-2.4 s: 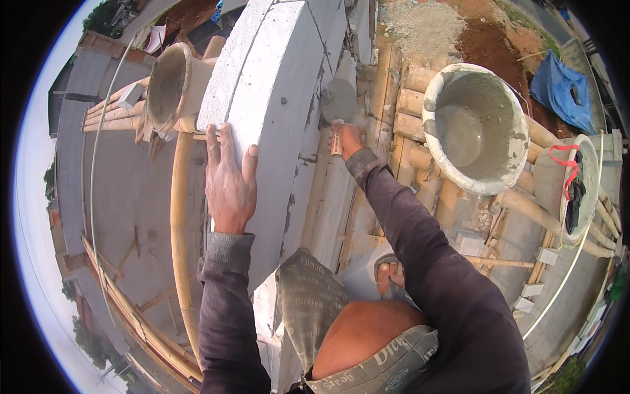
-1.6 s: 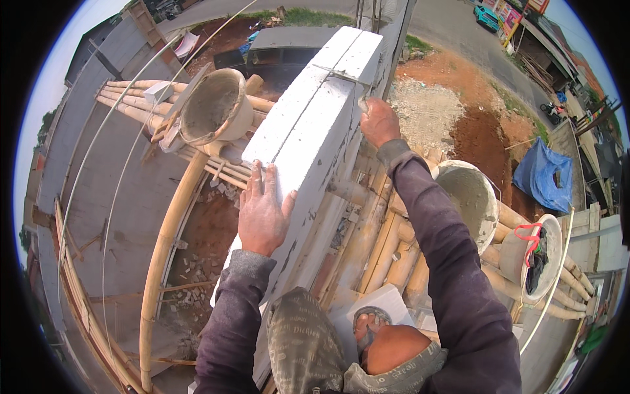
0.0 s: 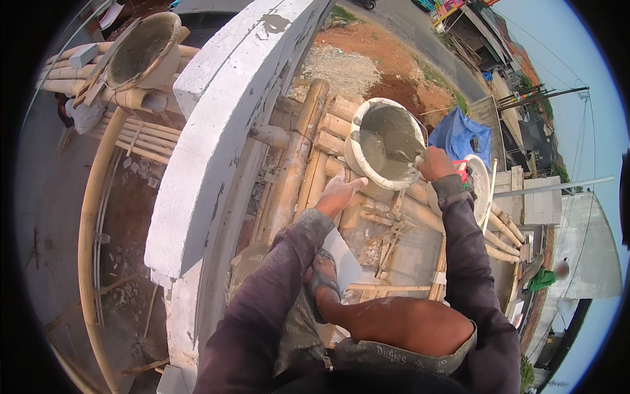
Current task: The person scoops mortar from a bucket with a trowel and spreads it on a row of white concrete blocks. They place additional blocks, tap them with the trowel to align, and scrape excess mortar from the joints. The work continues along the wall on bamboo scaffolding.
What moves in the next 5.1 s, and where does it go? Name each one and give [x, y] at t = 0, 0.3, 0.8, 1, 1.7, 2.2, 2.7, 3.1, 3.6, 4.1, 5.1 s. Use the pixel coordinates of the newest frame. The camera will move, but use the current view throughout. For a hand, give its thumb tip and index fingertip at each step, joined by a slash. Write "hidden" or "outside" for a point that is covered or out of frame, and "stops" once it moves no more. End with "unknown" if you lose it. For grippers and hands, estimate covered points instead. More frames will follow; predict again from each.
metal mortar trowel: [406, 158] [381, 149] [397, 177] [367, 164] [373, 152] [359, 161] [361, 144] [351, 145] [316, 195] [281, 281] [168, 135]
white mortar-stained bucket: [386, 144] [385, 140] [374, 156] [365, 163] [357, 154] [346, 157] [345, 158] [330, 156] [302, 200] [270, 295] [292, 310]
left hand: [362, 182]/[344, 171] [378, 160]/[373, 162] [357, 193]/[336, 156] [349, 209]/[324, 165] [345, 194]/[316, 155] [336, 193]/[310, 159] [321, 192]/[310, 172] [310, 201]/[300, 189] [271, 266]/[264, 243] [266, 352]/[252, 333] [344, 349]/[321, 346]
right hand: [420, 161]/[425, 161] [400, 154]/[398, 155] [402, 170]/[408, 163] [379, 183]/[382, 170] [389, 181]/[394, 171] [387, 188]/[394, 174] [375, 184]/[382, 181] [371, 185]/[380, 176] [365, 227]/[362, 211] [346, 301]/[345, 282] [152, 128]/[151, 131]

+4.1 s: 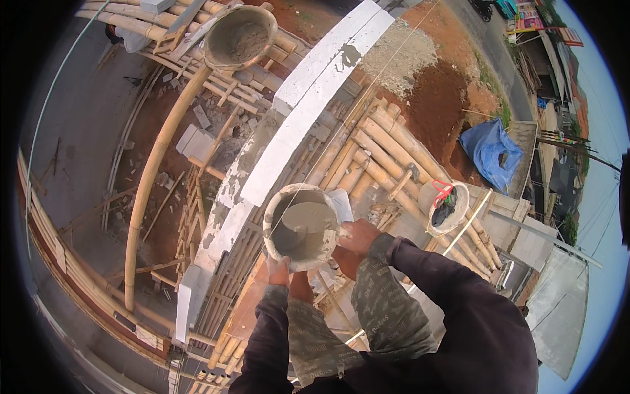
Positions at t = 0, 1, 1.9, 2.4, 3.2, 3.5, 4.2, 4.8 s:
metal mortar trowel: [313, 221] [255, 111] [268, 122] [241, 154] [213, 205] [251, 134] [259, 143] [232, 166]
white mortar-stained bucket: [301, 227] [309, 239] [304, 242] [291, 244] [268, 247] [270, 249] [272, 255] [271, 259]
left hand: [287, 258]/[281, 246] [328, 269]/[316, 265] [326, 272]/[318, 266] [314, 272]/[305, 266] [302, 270]/[290, 272] [299, 270]/[290, 273] [308, 273]/[294, 275] [298, 275]/[293, 276]
right hand: [340, 239]/[342, 231] [244, 104]/[241, 103] [254, 123]/[251, 121] [232, 144]/[226, 139] [229, 194]/[224, 185] [243, 124]/[242, 119] [266, 125]/[264, 123] [223, 159]/[219, 153]

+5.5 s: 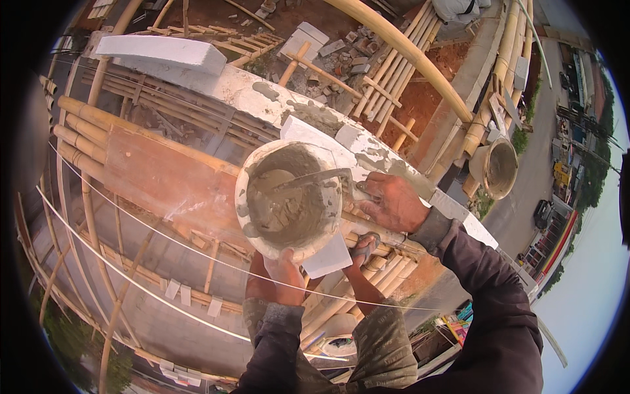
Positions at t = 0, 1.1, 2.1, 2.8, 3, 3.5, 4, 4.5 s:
metal mortar trowel: [320, 178] [314, 113] [332, 118] [334, 123] [333, 105] [339, 123] [318, 100] [337, 122]
white mortar-stained bucket: [289, 200] [275, 208] [279, 209] [282, 209] stops
left hand: [292, 250]/[271, 233] [282, 262]/[263, 247] [285, 261]/[270, 246] [287, 261]/[271, 246] [288, 264]/[270, 247] [289, 263]/[273, 246] [290, 259]/[274, 241] [291, 259]/[276, 242]
right hand: [363, 205]/[366, 196] [328, 120]/[329, 122] [348, 111]/[348, 112] [345, 113]/[347, 113] [348, 99]/[350, 99] [356, 121]/[357, 122] [344, 114]/[344, 115] [358, 124]/[358, 123]

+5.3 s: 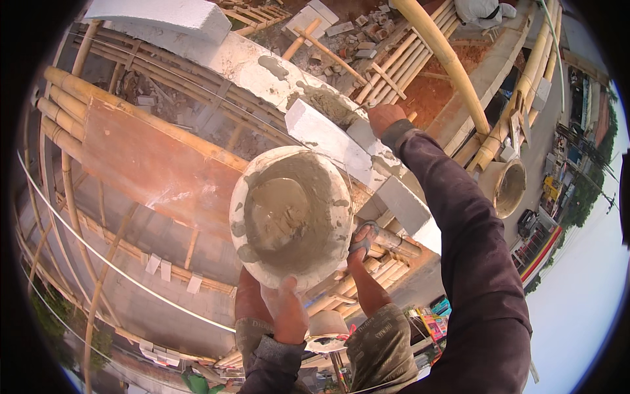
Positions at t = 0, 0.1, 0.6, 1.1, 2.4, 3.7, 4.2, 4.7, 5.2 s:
metal mortar trowel: [352, 108] [352, 106] [356, 116] [326, 90] [385, 62] [323, 91] [342, 114] [359, 111] [440, 80]
white mortar-stained bucket: [291, 218] [292, 217] [294, 217] [294, 216] [290, 217] [295, 219] [297, 217] [284, 214] [262, 212]
left hand: [296, 278]/[275, 253] [294, 278]/[273, 255] [295, 277]/[276, 255] [294, 275]/[276, 252] [289, 278]/[267, 249] [299, 278]/[277, 254] [301, 274]/[279, 250] [289, 269]/[263, 247] [264, 277]/[254, 255]
right hand: [378, 120]/[378, 120] [378, 119]/[377, 119] [378, 127]/[377, 124] [349, 113]/[350, 111] [404, 97]/[407, 89] [350, 107]/[349, 107] [363, 122]/[361, 118] [383, 109]/[383, 103] [435, 115]/[437, 114]

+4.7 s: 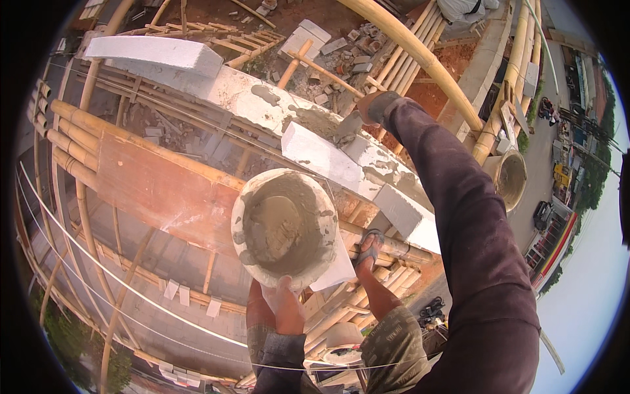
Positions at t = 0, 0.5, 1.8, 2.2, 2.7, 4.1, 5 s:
metal mortar trowel: [348, 126] [420, 85] [317, 125] [312, 119] [330, 127] [330, 130] [322, 110]
white mortar-stained bucket: [285, 229] [266, 229] [290, 237] [287, 233] [288, 231] [291, 228] [294, 229]
left hand: [292, 278]/[268, 260] [271, 288]/[261, 268] [298, 287]/[278, 268] [296, 282]/[275, 264] [297, 281]/[274, 264] [298, 280]/[275, 260] [299, 280]/[281, 262]
right hand: [370, 121]/[370, 115] [420, 120]/[423, 118] [331, 135]/[335, 133] [326, 124]/[327, 121] [337, 118]/[339, 116] [342, 127]/[342, 126] [350, 104]/[347, 101]

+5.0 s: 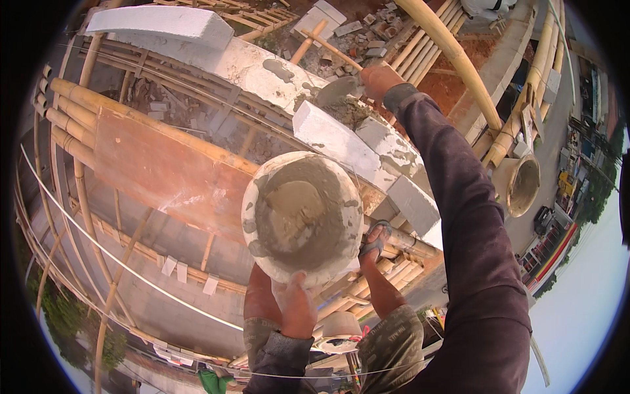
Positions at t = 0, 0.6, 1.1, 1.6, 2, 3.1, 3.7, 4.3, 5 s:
metal mortar trowel: [340, 91] [333, 86] [353, 98] [413, 78] [443, 90] [407, 122] [382, 112] [543, 270] [531, 321]
white mortar-stained bucket: [302, 219] [253, 224] [254, 222] [241, 220] [250, 211] [280, 229] [276, 229] [171, 247] hidden
left hand: [305, 275]/[286, 254] [273, 305]/[264, 292] [270, 299]/[257, 292] [253, 295]/[240, 282] [254, 290]/[241, 274] [289, 290]/[276, 278] [291, 275]/[272, 257] [200, 299]/[190, 290] unknown
right hand: [371, 87]/[367, 83] [357, 84]/[358, 74] [378, 94]/[384, 92] [424, 107]/[422, 109] [433, 127]/[437, 123] [427, 146]/[426, 145] [401, 165]/[403, 169] [528, 283]/[528, 292] [506, 342]/[502, 343]

